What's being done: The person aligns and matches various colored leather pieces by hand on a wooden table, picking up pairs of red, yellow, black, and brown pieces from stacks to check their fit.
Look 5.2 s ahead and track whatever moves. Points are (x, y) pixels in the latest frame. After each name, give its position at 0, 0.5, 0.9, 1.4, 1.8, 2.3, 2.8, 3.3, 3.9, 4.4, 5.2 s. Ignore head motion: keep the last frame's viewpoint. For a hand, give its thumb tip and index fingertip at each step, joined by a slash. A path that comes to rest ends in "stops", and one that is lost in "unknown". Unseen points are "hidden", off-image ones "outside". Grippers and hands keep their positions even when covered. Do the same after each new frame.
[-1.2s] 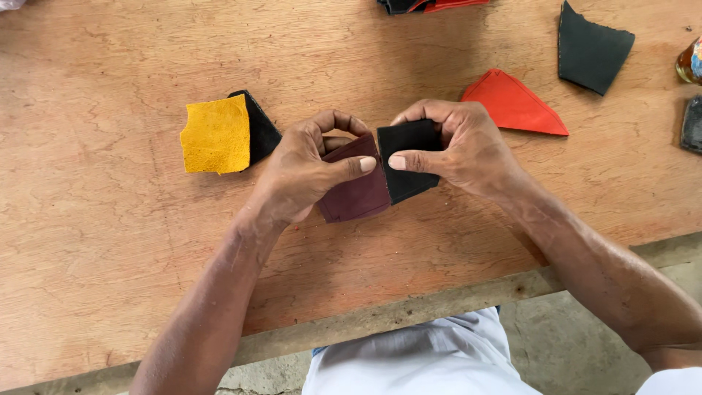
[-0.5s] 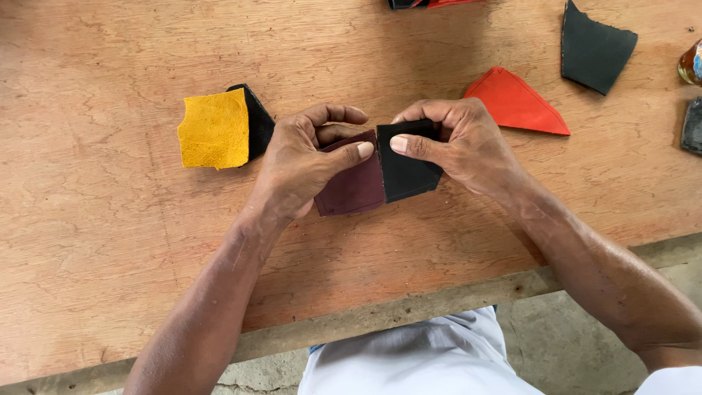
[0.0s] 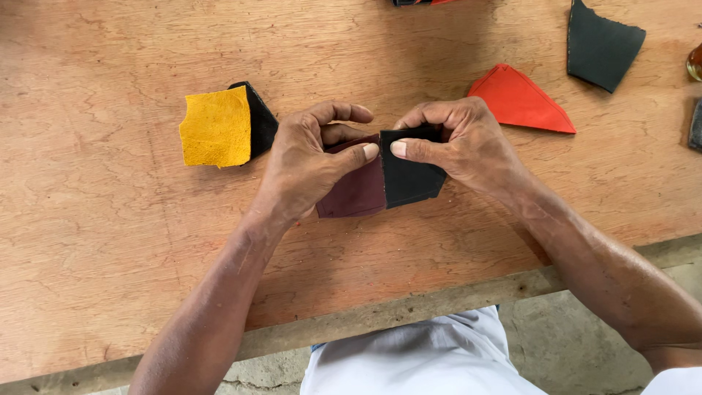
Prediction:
joined maroon and black leather pieces: (382, 171) (382, 179) (381, 173) (384, 179) (391, 184) (394, 178) (396, 156) (389, 161) (392, 161) (388, 161) (398, 138)
left hand: (373, 150)/(368, 118) (374, 155)/(372, 128) (370, 150)/(365, 118) (375, 154)/(369, 125) (382, 159)/(380, 145) (384, 158)/(374, 111) (385, 160)/(382, 122) (381, 156)/(378, 132) (377, 149)/(378, 128) (382, 160)/(379, 124) (400, 143)/(382, 112)
right hand: (396, 153)/(396, 143) (394, 158)/(392, 145) (394, 150)/(389, 136) (394, 152)/(392, 145) (393, 154)/(399, 151) (400, 155)/(398, 144) (412, 140)/(407, 121) (393, 158)/(401, 131) (409, 147)/(402, 127) (397, 159)/(402, 130) (405, 176)/(405, 152)

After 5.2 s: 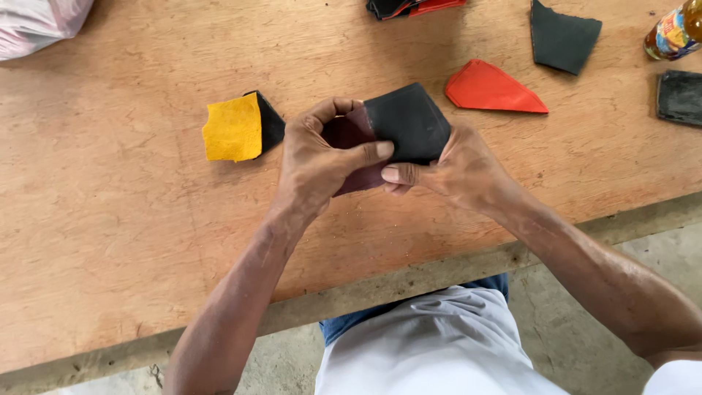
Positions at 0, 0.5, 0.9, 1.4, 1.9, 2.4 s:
joined maroon and black leather pieces: (382, 139) (392, 159) (386, 157) (395, 152) (383, 153) (419, 95)
left hand: (383, 143)/(367, 118) (389, 167)/(385, 106) (389, 158)/(381, 99) (384, 141)/(374, 91) (378, 135)/(373, 94) (340, 96)/(339, 57)
right hand: (389, 172)/(389, 152) (405, 197)/(403, 178) (409, 180)/(406, 178) (402, 168)/(404, 169) (411, 171)/(405, 157) (468, 86)/(467, 37)

